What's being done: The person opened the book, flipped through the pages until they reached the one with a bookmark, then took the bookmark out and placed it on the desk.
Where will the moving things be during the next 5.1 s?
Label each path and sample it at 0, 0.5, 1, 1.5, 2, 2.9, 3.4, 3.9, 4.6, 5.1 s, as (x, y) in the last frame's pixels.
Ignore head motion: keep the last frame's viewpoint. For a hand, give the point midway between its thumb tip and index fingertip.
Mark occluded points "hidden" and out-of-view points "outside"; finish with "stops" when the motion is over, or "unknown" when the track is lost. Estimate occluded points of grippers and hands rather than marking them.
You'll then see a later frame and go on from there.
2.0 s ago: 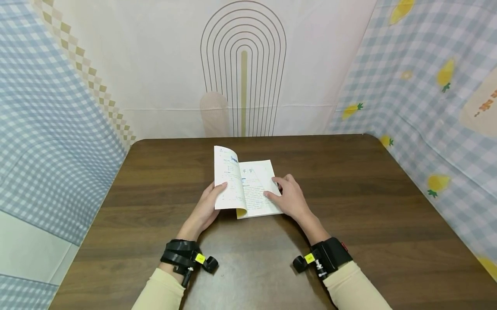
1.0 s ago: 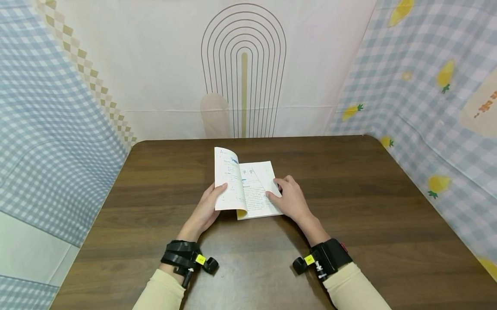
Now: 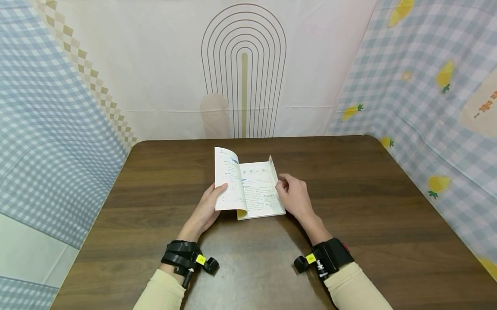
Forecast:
cream paper bookmark with flower print: (274, 174) (270, 176) (269, 177) (268, 175) (270, 173) (285, 174) stops
right hand: (280, 179) (281, 182) (280, 182) (279, 182) (281, 181) (294, 183) stops

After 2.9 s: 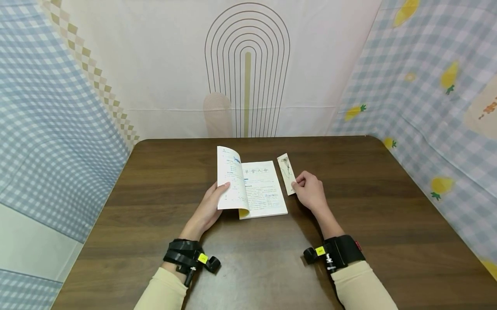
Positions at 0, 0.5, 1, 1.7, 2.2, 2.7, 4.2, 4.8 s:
right hand: (296, 183) (296, 184) (298, 185) (297, 185) (297, 185) (297, 186) (297, 173) (293, 171)

